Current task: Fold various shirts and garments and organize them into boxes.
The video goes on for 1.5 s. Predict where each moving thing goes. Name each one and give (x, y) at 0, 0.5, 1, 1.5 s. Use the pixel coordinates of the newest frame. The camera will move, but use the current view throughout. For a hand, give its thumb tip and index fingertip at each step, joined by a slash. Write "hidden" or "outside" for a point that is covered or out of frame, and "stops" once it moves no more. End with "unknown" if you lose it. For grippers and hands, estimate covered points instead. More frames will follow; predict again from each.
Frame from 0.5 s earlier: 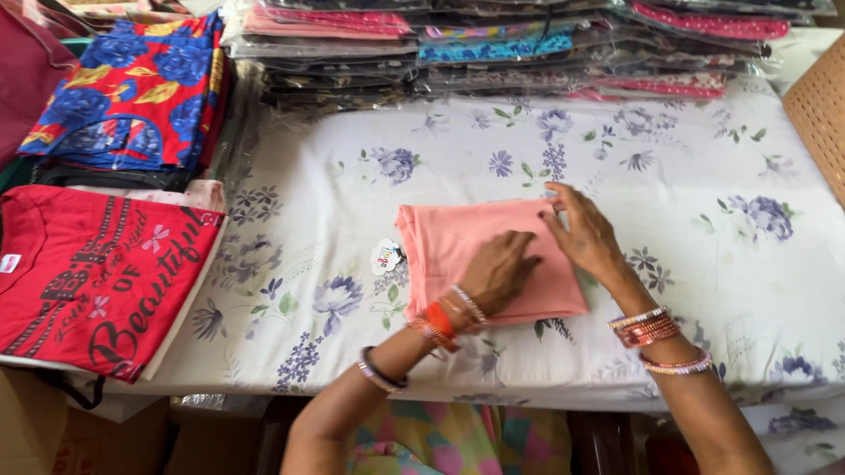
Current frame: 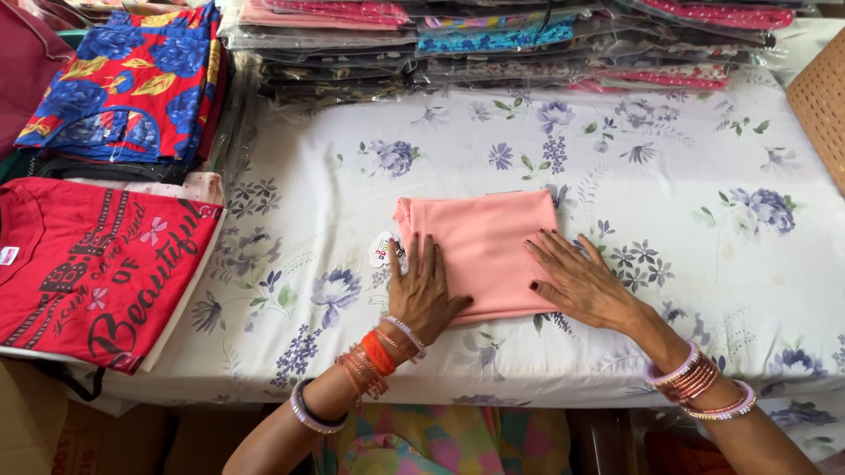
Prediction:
left hand: (474, 294)/(438, 239) (494, 241)/(458, 200) (464, 230)/(428, 196) (447, 235)/(479, 240)
right hand: (536, 286)/(531, 240) (503, 231)/(512, 191) (539, 213)/(564, 185) (542, 228)/(561, 220)

